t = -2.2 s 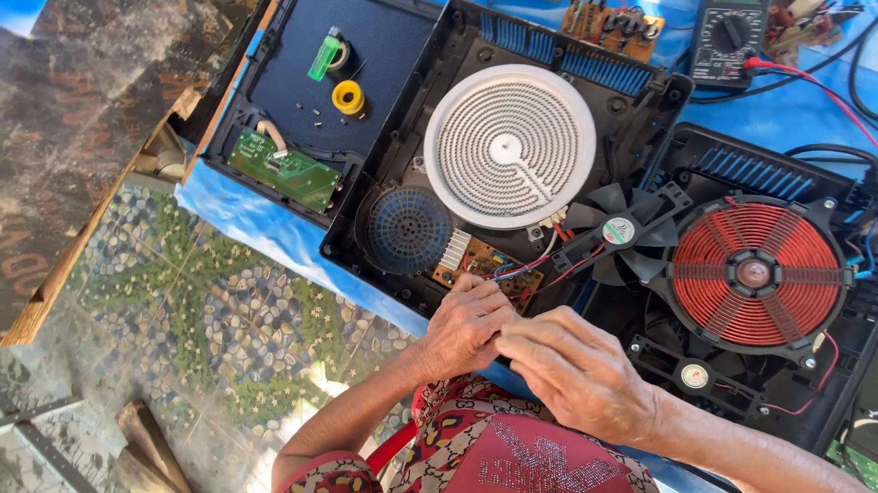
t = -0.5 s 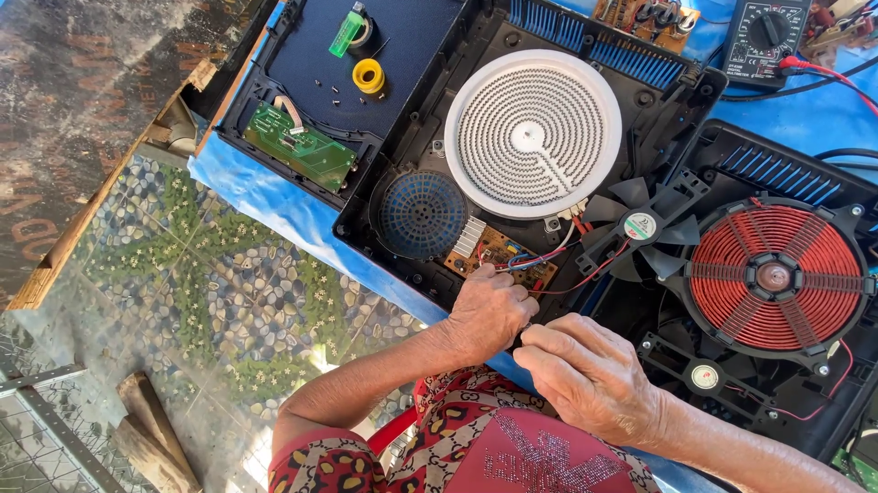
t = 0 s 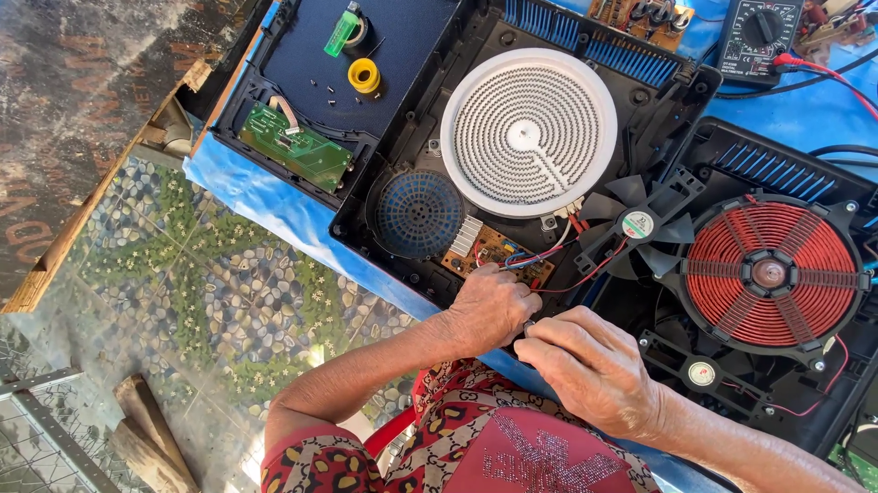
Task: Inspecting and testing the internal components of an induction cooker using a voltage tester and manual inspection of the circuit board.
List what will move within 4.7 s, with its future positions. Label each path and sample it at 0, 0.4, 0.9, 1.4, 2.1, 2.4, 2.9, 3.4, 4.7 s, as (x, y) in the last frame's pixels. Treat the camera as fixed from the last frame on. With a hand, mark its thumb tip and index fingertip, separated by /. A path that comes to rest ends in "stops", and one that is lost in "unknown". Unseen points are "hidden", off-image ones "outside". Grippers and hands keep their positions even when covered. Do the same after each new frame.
clear voltage tester screwdriver: (528, 327) (531, 327) (535, 327) hidden hidden hidden hidden (537, 344) (656, 322)
right hand: (524, 358)/(521, 345) (518, 362)/(517, 343) (533, 344)/(529, 339) (535, 350)/(526, 346) (529, 352)/(517, 347) (530, 352)/(517, 348) (517, 355)/(532, 342) (514, 352)/(535, 336) (674, 327)/(680, 314)

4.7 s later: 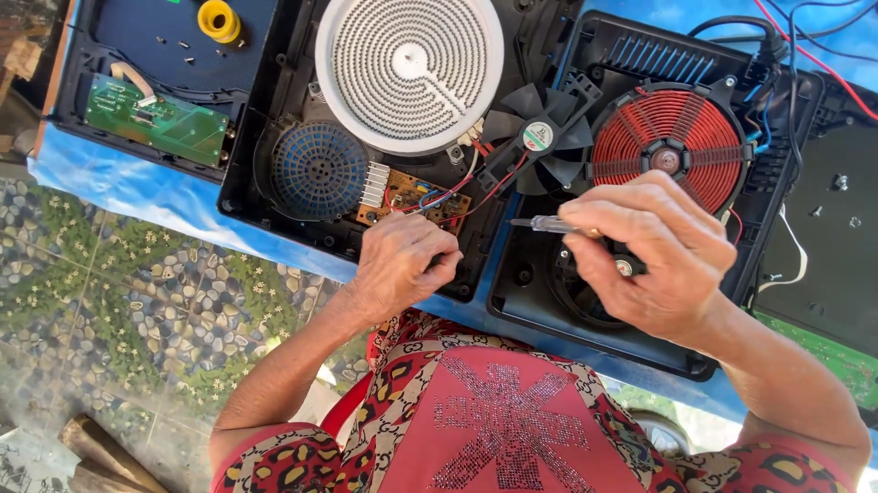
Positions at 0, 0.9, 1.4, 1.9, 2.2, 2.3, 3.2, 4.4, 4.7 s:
clear voltage tester screwdriver: (551, 225) (589, 226) (583, 222) (558, 208) (497, 220) (493, 217) (491, 206) (479, 209) (472, 216)
brown circuit board with heatsink: (416, 203) (421, 216) (421, 216) (421, 216) (421, 216) (421, 216) (423, 218) (424, 222) (396, 208)
left hand: (451, 245)/(449, 254) outside outside (323, 13)/(305, 57) (437, 208)/(434, 198) (435, 214)/(437, 208) (411, 196)/(415, 202) (435, 209)/(439, 203) (469, 210)/(474, 193)
right hand: (569, 226)/(572, 211) (607, 233)/(618, 213) (601, 229)/(613, 211) (571, 215)/(589, 200) (505, 226)/(507, 215) (501, 216)/(496, 209) (493, 203)/(490, 193) (481, 206)/(473, 201) (461, 206)/(451, 200)

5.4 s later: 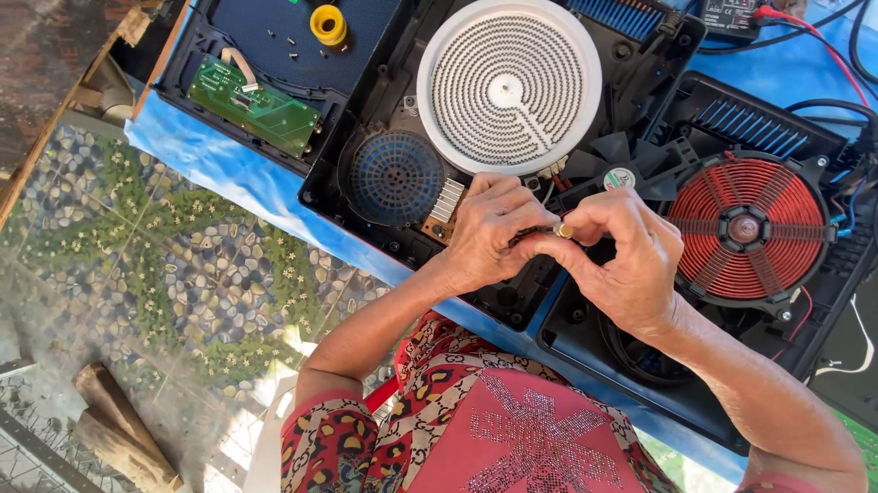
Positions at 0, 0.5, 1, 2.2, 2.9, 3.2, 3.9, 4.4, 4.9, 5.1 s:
left hand: (566, 237)/(547, 230) (569, 245)/(547, 229) (569, 245)/(539, 235) (561, 233)/(555, 229) (562, 242)/(556, 230) (564, 231)/(544, 227) (566, 238)/(546, 225) (559, 229)/(530, 225) (552, 225)/(532, 222) (551, 232)/(539, 226)
right hand: (543, 230)/(569, 217) (547, 231)/(558, 224) (545, 231)/(561, 229) (540, 228)/(552, 222) (547, 231)/(548, 222) (547, 227)/(558, 219) (542, 224)/(553, 213) (541, 217)/(554, 205) (549, 220)/(541, 206) (547, 225)/(548, 201)

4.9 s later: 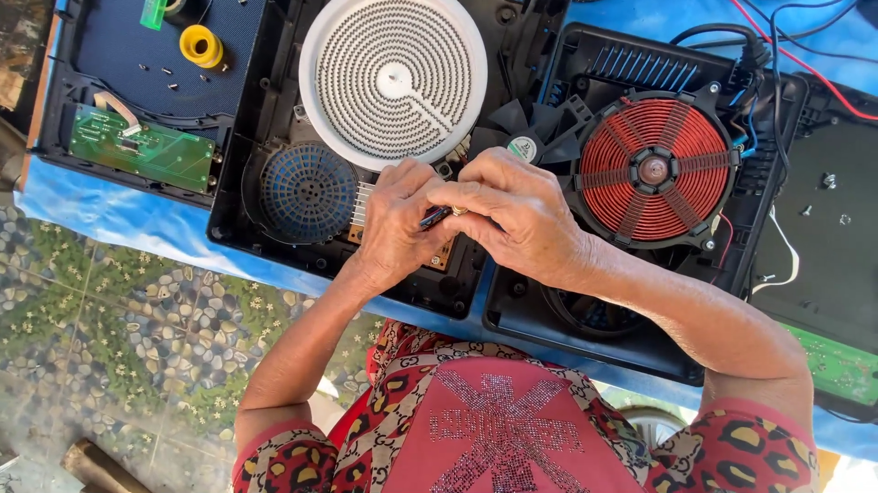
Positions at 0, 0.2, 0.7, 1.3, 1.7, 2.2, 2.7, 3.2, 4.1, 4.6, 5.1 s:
clear voltage tester screwdriver: (456, 211) (461, 208) (471, 203) (465, 209) (476, 210) (492, 212) (500, 223) (488, 224) (573, 207) (681, 219) (709, 231)
left hand: (465, 207)/(445, 209) (466, 214)/(451, 212) (470, 211)/(455, 207) (450, 228)/(449, 219) (457, 219)/(454, 216) (444, 208)/(448, 212) (454, 211)/(449, 215) (453, 201)/(450, 206) (459, 231)/(458, 232) (435, 214)/(439, 212) (173, 30)/(186, 47)
right hand: (445, 207)/(432, 195) (448, 212)/(439, 189) (453, 207)/(448, 193) (469, 199)/(448, 196) (486, 207)/(461, 218) (518, 214)/(505, 224) (522, 226)/(517, 235) (508, 228)/(504, 232) (588, 219)/(598, 194) (709, 215)/(734, 173) (755, 224)/(774, 186)

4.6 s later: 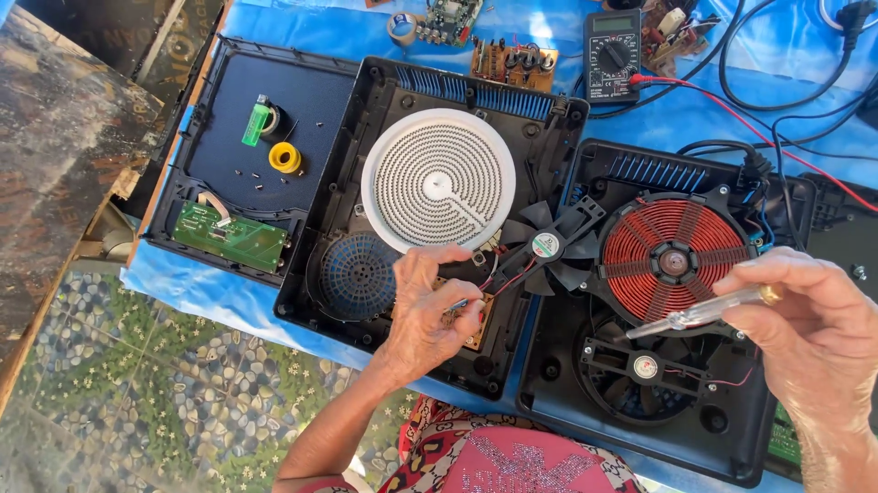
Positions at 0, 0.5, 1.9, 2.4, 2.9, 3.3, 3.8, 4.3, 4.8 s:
clear voltage tester screwdriver: (700, 314) (732, 324) (756, 336) (785, 366) (812, 395) (682, 333) (662, 301) (577, 300) (520, 265)
left hand: (473, 301)/(476, 301) (280, 164)/(288, 176) (273, 121)/(281, 122) (373, 238)/(376, 235) (405, 288)/(400, 276) (403, 288)/(398, 277) (405, 285)/(400, 274) (403, 285)/(398, 271) (379, 280)/(387, 263)
right hand: (726, 311)/(744, 274) (775, 320)/(789, 284) (805, 317)/(800, 291) unknown

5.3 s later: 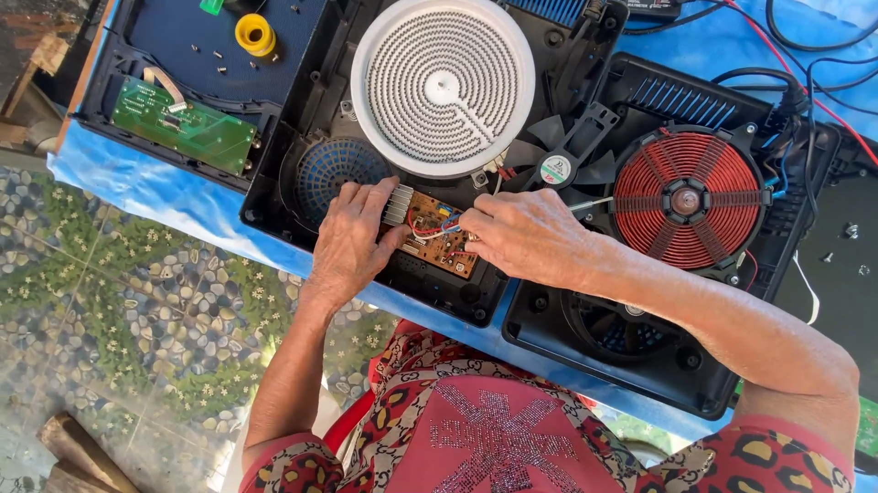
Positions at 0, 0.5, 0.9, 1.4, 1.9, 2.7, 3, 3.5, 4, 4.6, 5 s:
clear voltage tester screwdriver: (542, 216) (622, 176) (689, 156) (658, 179) (646, 195) (640, 207) (640, 205) (650, 205) (683, 173) (642, 121) (641, 123)
brown circuit board with heatsink: (432, 234) (438, 238) (436, 236) (438, 245) (438, 246) (447, 251) (456, 250) (458, 237) (458, 218) (468, 220) (485, 218)
black cooling fan with green-white label: (556, 170) (556, 170) (556, 170) (561, 167) (562, 163) (564, 161) (564, 163) (567, 158) (614, 100) (570, 64) (568, 72)
left hand: (404, 228)/(394, 178) (407, 230)/(393, 182) (399, 228)/(396, 180) (410, 233)/(398, 186) (415, 233)/(413, 194) (422, 284)/(428, 191) (445, 282)/(442, 207) (447, 247)/(446, 204) (430, 197)/(428, 195) (455, 193)/(450, 194) (506, 210)/(471, 194)
right hand: (467, 243)/(478, 234) (536, 173)/(531, 162) (599, 161)/(606, 134) (580, 226)/(555, 174) (563, 209)/(561, 197) (575, 197)/(566, 187) (569, 210)/(558, 182) (569, 198)/(566, 191) (603, 137)/(596, 137) (554, 94)/(571, 119) (549, 101)/(569, 121)

